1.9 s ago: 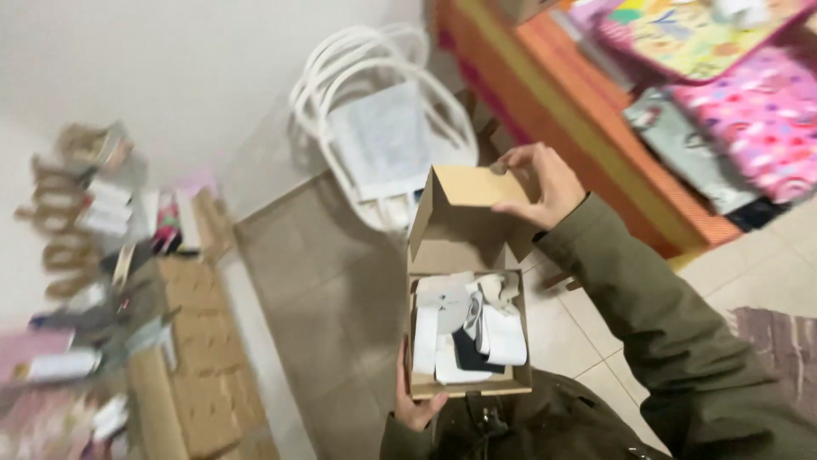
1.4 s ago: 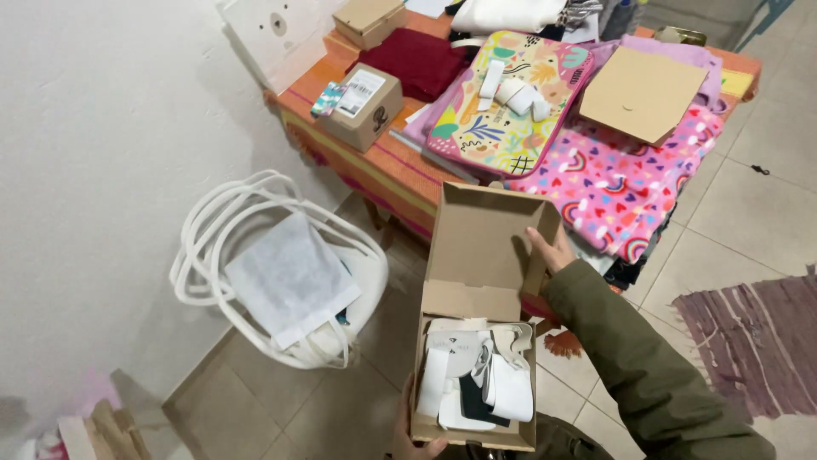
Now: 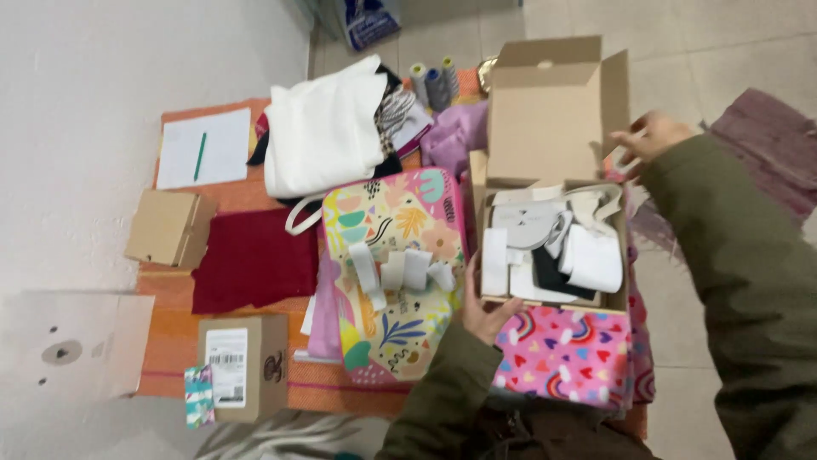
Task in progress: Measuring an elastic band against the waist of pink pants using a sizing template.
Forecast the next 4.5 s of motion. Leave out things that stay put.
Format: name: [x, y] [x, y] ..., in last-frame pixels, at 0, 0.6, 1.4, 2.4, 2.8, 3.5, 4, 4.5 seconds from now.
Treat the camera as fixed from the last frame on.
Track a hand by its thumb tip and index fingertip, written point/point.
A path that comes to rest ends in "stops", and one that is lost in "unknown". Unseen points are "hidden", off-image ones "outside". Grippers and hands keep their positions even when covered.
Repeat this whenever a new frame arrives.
open cardboard box with hinged lid: [551, 224] [530, 209] stops
folded white elastic band: [494, 262] [504, 261] [498, 291] [383, 363] [402, 358] [407, 366] [404, 346] [328, 252]
left hand: [519, 301]/[484, 254] [367, 284]/[350, 266] [356, 255]/[337, 238] [353, 319]/[379, 295] [374, 331]/[407, 309] [426, 379]/[437, 373] [425, 373]/[418, 330] [336, 253]/[340, 251]
right hand: [610, 141]/[624, 149] [506, 268]/[504, 230] [505, 305]/[502, 289] [424, 429]/[414, 423] [421, 385]/[415, 373] [418, 343]/[422, 311] [422, 371]/[411, 354] [432, 346]/[425, 312]

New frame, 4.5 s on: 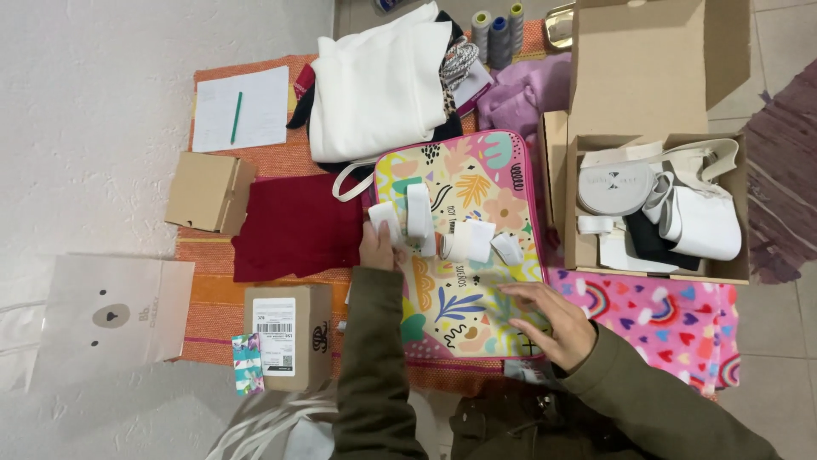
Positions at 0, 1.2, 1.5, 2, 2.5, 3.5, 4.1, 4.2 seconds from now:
folded white elastic band: [384, 222] [407, 201] stops
round gray-white roll of tape: [615, 187] [615, 187] [615, 187] [605, 182] [614, 238] [496, 306] stops
wide folded white elastic: [703, 224] [703, 224] [703, 224] [703, 224] [703, 224] [692, 203] [611, 303] [568, 330]
coiled beige elastic: [454, 243] [446, 213] [459, 222] stops
left hand: [391, 225]/[394, 223] [457, 224]/[436, 201] [473, 241]/[447, 205] [485, 258]/[464, 223] [532, 287]/[510, 235] [488, 305]/[477, 274] [554, 341]/[543, 281] [566, 353]/[549, 284]
right hand: [514, 325]/[508, 289] [572, 336]/[555, 298] [663, 201]/[650, 172] [613, 220]/[595, 173] [646, 249]/[635, 219] [702, 226]/[689, 183] [633, 313]/[617, 285] [590, 334]/[575, 304]

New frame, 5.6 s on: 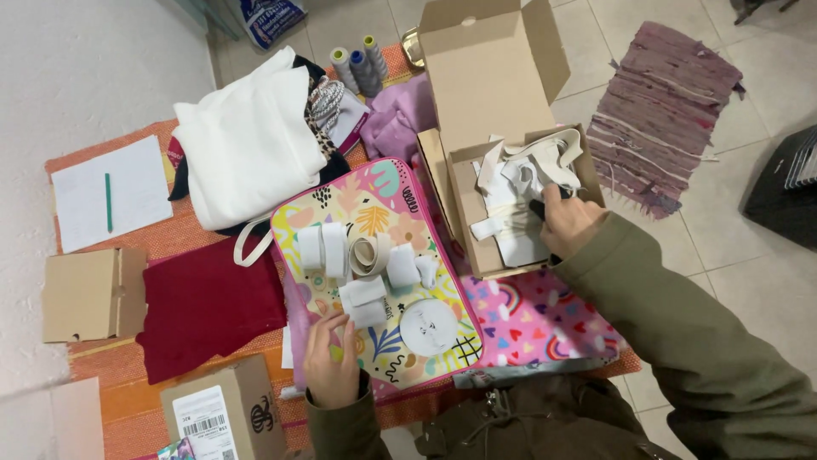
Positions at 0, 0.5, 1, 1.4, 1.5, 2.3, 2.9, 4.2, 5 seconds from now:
folded black elastic: [544, 204] [539, 340] [516, 321] stops
white elastic strip: [523, 178] [523, 178] [543, 188] [591, 281] [573, 313] [519, 344] [500, 318] [505, 362] [502, 361]
long narrow cream elastic strip: hidden hidden hidden hidden hidden [557, 181] [557, 181] [557, 181] [572, 136]
left hand: [349, 325]/[341, 319] [387, 320]/[378, 308] [392, 319]/[387, 307] [410, 326]/[404, 307] [462, 339]/[451, 302] [483, 367]/[501, 383] [387, 350]/[388, 348] [503, 375]/[491, 367] [505, 382]/[498, 375]
right hand: [542, 227]/[556, 200] [561, 323]/[544, 290] [545, 224]/[540, 202] [590, 248]/[586, 240] [576, 278]/[579, 279] [578, 302]/[578, 295] [614, 286]/[613, 266] [532, 344]/[531, 336] [595, 164]/[589, 143]

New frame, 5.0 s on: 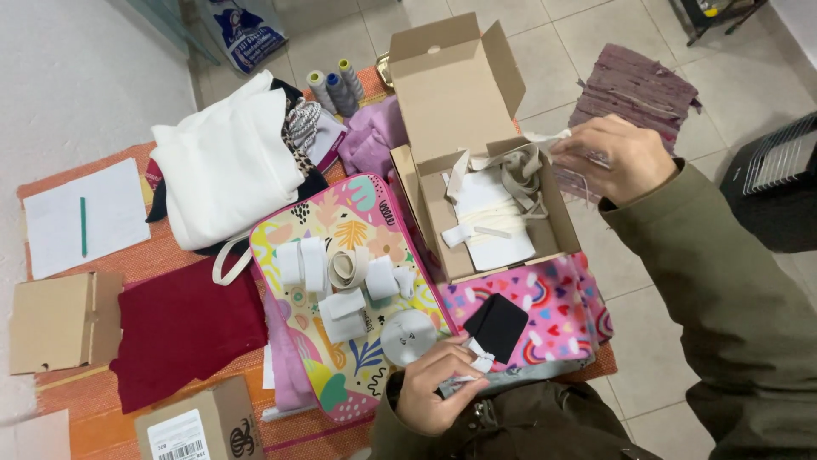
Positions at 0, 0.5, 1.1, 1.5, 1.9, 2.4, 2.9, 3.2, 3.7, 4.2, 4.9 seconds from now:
white elastic strip: [477, 360] [474, 361] [454, 394] [462, 409] [467, 417] [473, 429] [421, 444] [427, 443] [446, 427] [451, 421] [503, 419]
long narrow cream elastic strip: [536, 147] [514, 185] [520, 207] [484, 358] [510, 374] [505, 385] [518, 361] [513, 363] [484, 356] [481, 353] [477, 364]
wide cream elastic strip: [517, 164] [517, 164] [517, 164] [517, 164] [517, 164] [517, 164] [517, 164] [517, 164] [517, 164] [514, 157] [529, 360]
left hand: [485, 384]/[477, 377] [482, 383]/[474, 375] [462, 356]/[454, 350] [492, 383]/[471, 351] [499, 401]/[483, 390] [507, 410]/[487, 400] [434, 409]/[427, 411] [428, 399]/[424, 402] [462, 379]/[457, 379] [476, 379]/[474, 371] [510, 384]/[520, 372]
right hand: [559, 172]/[552, 153] [531, 220]/[516, 210] [541, 223]/[545, 210] [515, 365]/[519, 354] [525, 362]/[504, 336] [551, 390]/[550, 382] [619, 333]/[613, 328] [605, 318]/[602, 312] [552, 330]/[548, 324] [536, 187]/[535, 180] [537, 353]/[525, 331]

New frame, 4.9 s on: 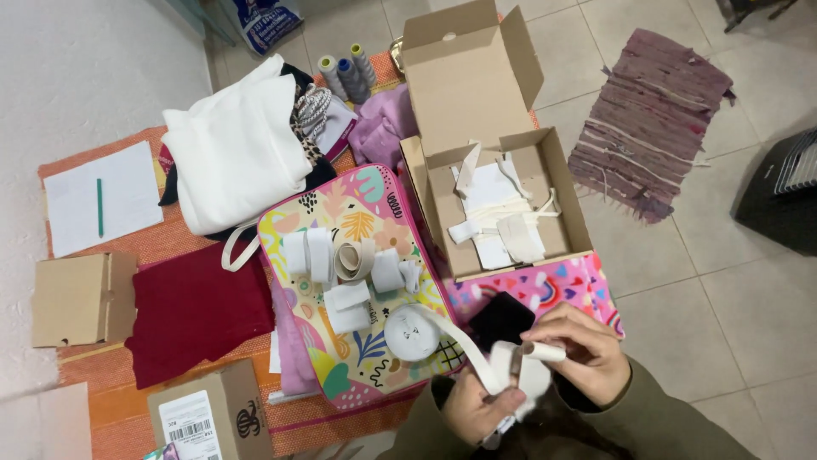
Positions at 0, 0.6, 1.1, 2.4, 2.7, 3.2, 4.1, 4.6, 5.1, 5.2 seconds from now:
white elastic strip: [507, 422] [490, 430] [477, 437] [435, 425] [438, 431] [449, 429] [468, 458] [450, 436] [445, 422] [448, 421]
long narrow cream elastic strip: [483, 364] [476, 384] [476, 373] [409, 375] [426, 367] [427, 369] [452, 406] [420, 387] [399, 371] [398, 370]
wide cream elastic strip: [536, 368] [588, 365] [548, 370] [454, 409] stops
short cream elastic strip: [467, 169] [467, 169] [467, 169] [469, 158] [478, 217] [500, 388] [489, 400] [458, 375] [426, 347] [424, 342]
small narrow white elastic: [461, 231] [461, 231] [461, 231] [461, 231] [461, 231] [461, 231] [461, 231] [470, 232] [471, 308] [461, 341]
left hand: [515, 387]/[527, 375] [515, 411]/[500, 409] [507, 395]/[495, 391] [442, 390]/[434, 392] [457, 383]/[450, 380] [463, 381]/[466, 366] [485, 428]/[488, 438] [464, 406]/[467, 400] [443, 372]/[443, 359] [443, 368]/[440, 354]
right hand: [546, 357]/[534, 335] [655, 295]/[642, 306] [573, 329]/[570, 327] [471, 202]/[471, 178] [499, 212]/[503, 203] [533, 355]/[546, 349] [487, 314]/[487, 305] [468, 240]/[472, 225] [489, 306]/[473, 282] [481, 345]/[470, 321]

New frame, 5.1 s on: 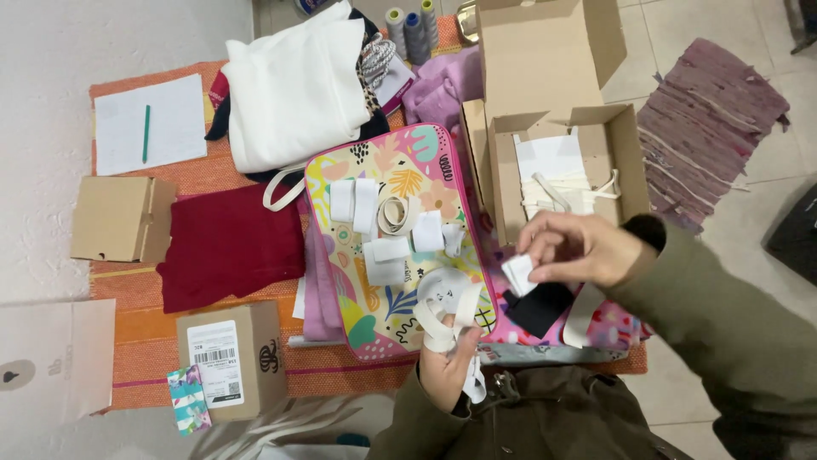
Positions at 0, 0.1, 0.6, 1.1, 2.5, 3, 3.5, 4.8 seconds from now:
white elastic strip: [475, 381] [479, 379] [479, 382] [456, 377] [450, 405] [442, 395] [420, 395] [421, 388]
long narrow cream elastic strip: [434, 326] [434, 324] [429, 327] [398, 330] [410, 357] [396, 350] [374, 352] [367, 354]
short cream elastic strip: [467, 304] [468, 298] [457, 302] [423, 307] [439, 342] [422, 340] [391, 339] [383, 337]
small narrow white elastic: [518, 273] [504, 304] [488, 326] [500, 330] [502, 340] [472, 353] [413, 353] [411, 342]
left hand: [478, 333]/[479, 321] [480, 328]/[478, 315] [474, 326]/[475, 314] [443, 327]/[444, 311] [439, 370]/[433, 353] [429, 371]/[425, 357] [406, 367]/[398, 348] [402, 366]/[398, 353]
right hand: [536, 274]/[522, 249] [523, 311]/[514, 287] [509, 333]/[515, 320] [519, 340]/[523, 333] [576, 311]/[576, 308] [537, 330]/[533, 325] [567, 206]/[569, 177] [486, 262]/[453, 233]

